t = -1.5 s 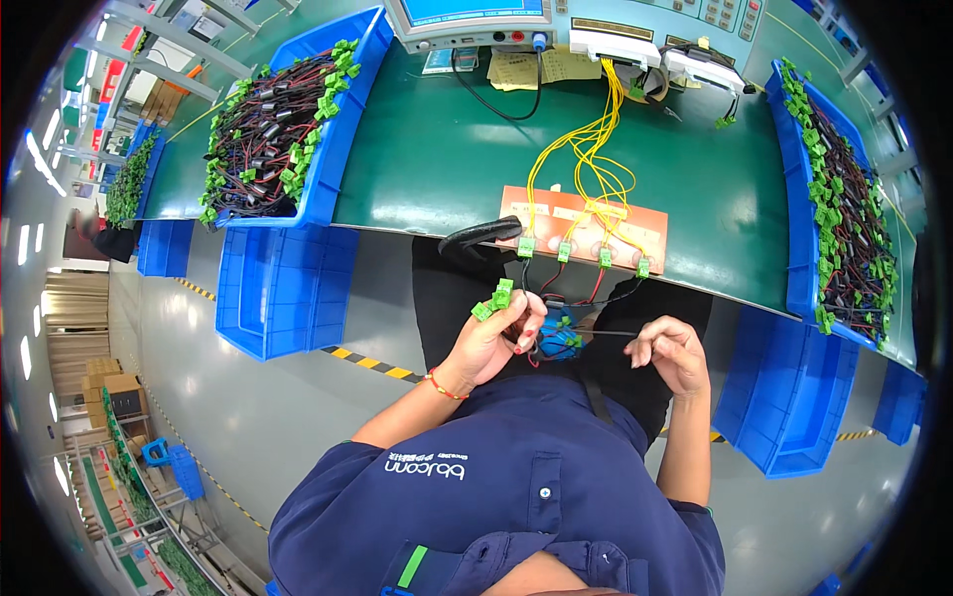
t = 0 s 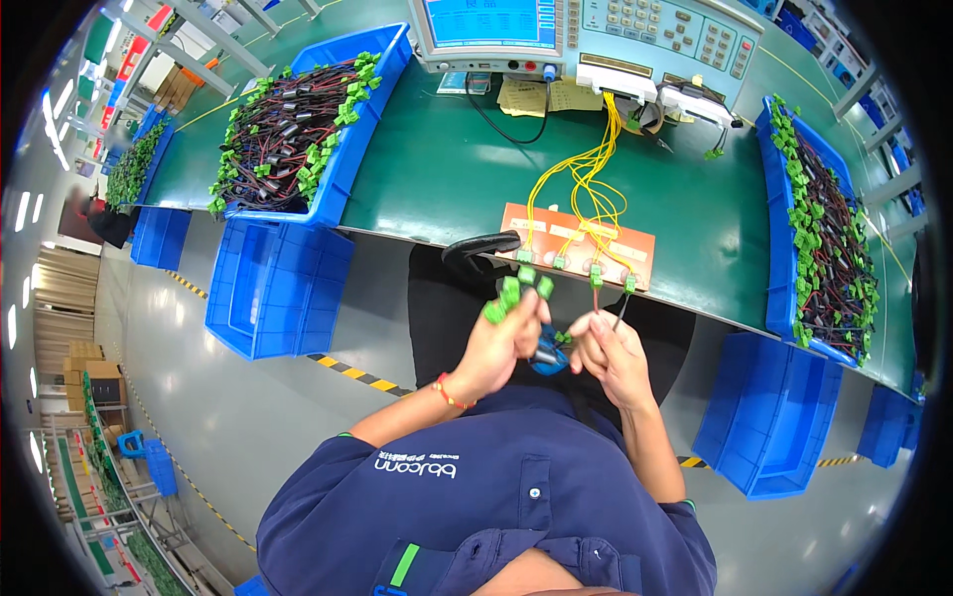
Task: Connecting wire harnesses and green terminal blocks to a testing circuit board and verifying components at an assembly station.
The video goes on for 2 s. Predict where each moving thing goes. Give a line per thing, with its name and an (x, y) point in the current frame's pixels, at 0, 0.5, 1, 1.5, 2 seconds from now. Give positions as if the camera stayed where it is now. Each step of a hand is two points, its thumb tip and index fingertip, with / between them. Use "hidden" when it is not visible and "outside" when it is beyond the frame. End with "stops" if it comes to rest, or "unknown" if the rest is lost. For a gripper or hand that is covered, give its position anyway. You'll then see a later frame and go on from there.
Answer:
bunch of red and black wire harnesses with green terminal blocks: (532, 308) (187, 270) (309, 132) hidden hidden
left hand: (531, 299)/(548, 320) (163, 235)/(203, 209) (325, 118)/(314, 97) (305, 123)/(305, 106) (393, 262)/(404, 245)
right hand: (601, 319)/(573, 330) (565, 399)/(544, 384) (601, 363)/(590, 350) (835, 284)/(835, 269) (863, 279)/(865, 266)

